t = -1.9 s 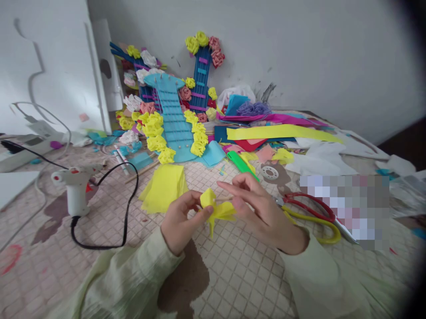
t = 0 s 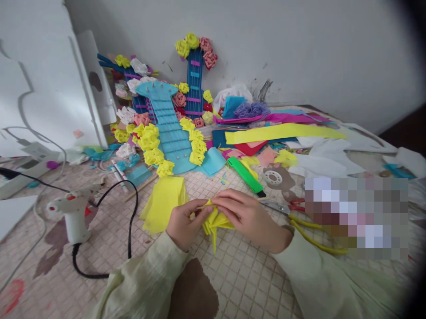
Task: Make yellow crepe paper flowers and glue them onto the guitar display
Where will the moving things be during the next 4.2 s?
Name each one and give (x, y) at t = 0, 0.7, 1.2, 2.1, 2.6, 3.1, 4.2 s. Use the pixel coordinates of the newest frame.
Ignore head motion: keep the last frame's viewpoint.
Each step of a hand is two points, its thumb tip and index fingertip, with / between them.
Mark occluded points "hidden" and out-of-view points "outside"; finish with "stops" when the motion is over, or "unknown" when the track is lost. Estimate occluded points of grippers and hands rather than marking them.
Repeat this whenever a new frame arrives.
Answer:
yellow crepe paper flower: (214, 219) (217, 222) (221, 223) (215, 220) (216, 219) (214, 218) (212, 206)
thin wooden stick: (208, 206) (212, 208) (215, 206) (224, 209) stops
left hand: (212, 209)/(213, 205) (213, 213)/(216, 206) (216, 219)/(218, 205) (212, 213)/(212, 195) stops
right hand: (221, 208)/(209, 204) (218, 212)/(212, 205) (219, 211)/(215, 206) (220, 211)/(214, 200) (220, 210)/(216, 196) (219, 210)/(218, 197) (221, 210)/(220, 210)

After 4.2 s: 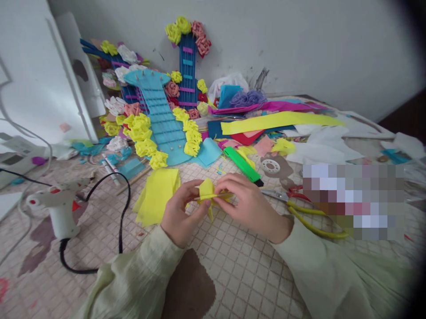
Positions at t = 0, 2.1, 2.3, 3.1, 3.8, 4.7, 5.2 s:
white hot glue gun: (60, 206) outside (34, 226) (194, 265) (194, 256) (113, 239) (42, 202)
left hand: (209, 201)/(203, 184) (52, 220)/(52, 213) unknown

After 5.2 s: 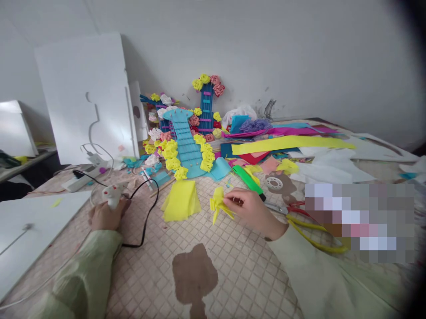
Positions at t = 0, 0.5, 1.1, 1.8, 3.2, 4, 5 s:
yellow crepe paper flower: (218, 203) (218, 203) (217, 203) (214, 206) (216, 208) (213, 210) (216, 219)
left hand: (124, 194)/(120, 209) (122, 208)/(113, 193) (221, 207)/(218, 204) (217, 214)/(215, 207) (217, 215)/(214, 206) (214, 208)/(211, 208) (215, 210)/(216, 203)
right hand: (226, 200)/(225, 207) (225, 201)/(223, 207) (225, 202)/(222, 205) (222, 206)/(219, 206) (223, 208)/(223, 211) (223, 209)/(216, 204) (221, 206)/(217, 202)

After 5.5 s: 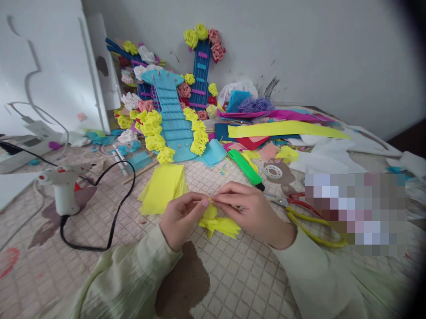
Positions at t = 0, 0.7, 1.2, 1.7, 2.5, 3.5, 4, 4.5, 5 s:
yellow crepe paper flower: (214, 221) (217, 222) (218, 223) (218, 220) (218, 217) (215, 217) (214, 211) (216, 212) (218, 208)
left hand: (210, 201)/(210, 203) (210, 210)/(215, 204) (217, 212)/(213, 197) (215, 209)/(214, 208) (213, 207)/(217, 206) (210, 204)/(211, 200) (215, 208)/(210, 202) (212, 205)/(213, 206) (210, 205)/(209, 196)
right hand: (218, 204)/(208, 204) (212, 207)/(212, 203) (217, 202)/(214, 197) (219, 200)/(217, 197) (218, 200)/(214, 195) (214, 206)/(212, 206) (218, 202)/(212, 205) stops

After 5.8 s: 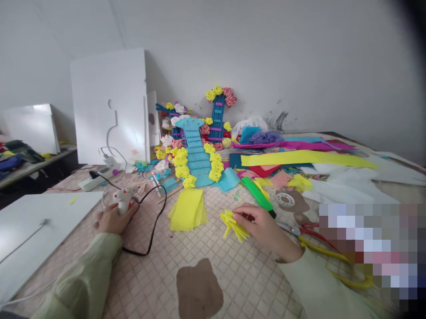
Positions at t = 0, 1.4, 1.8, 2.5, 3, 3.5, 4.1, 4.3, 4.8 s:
white hot glue gun: (122, 198) (200, 252) (199, 252) (199, 253) (197, 253) (184, 247) (122, 200) (123, 200) (127, 203)
left hand: (136, 206)/(126, 211) (201, 257)/(202, 244) (202, 261)/(202, 250) (202, 264)/(200, 252) (201, 263)/(200, 253) (190, 254)/(191, 243) (137, 201)/(129, 213) unknown

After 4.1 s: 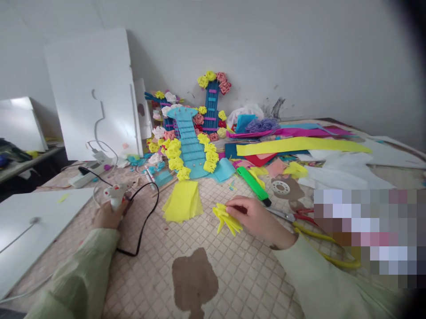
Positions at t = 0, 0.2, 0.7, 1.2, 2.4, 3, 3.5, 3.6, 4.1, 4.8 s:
yellow crepe paper flower: (225, 218) (226, 217) (226, 218) (223, 213) (220, 214) (217, 210) (217, 212) (217, 211) (213, 199) (222, 217)
thin wooden stick: hidden hidden hidden hidden hidden hidden hidden hidden (232, 197) (234, 207)
right hand: (228, 208)/(222, 210) (228, 208)/(223, 210) (227, 210)/(223, 211) (227, 209)/(222, 211) (223, 214)/(220, 208) (227, 209)/(221, 207) (226, 210)/(218, 208) (227, 209)/(219, 208) (230, 205)/(229, 199) (226, 211)/(226, 210)

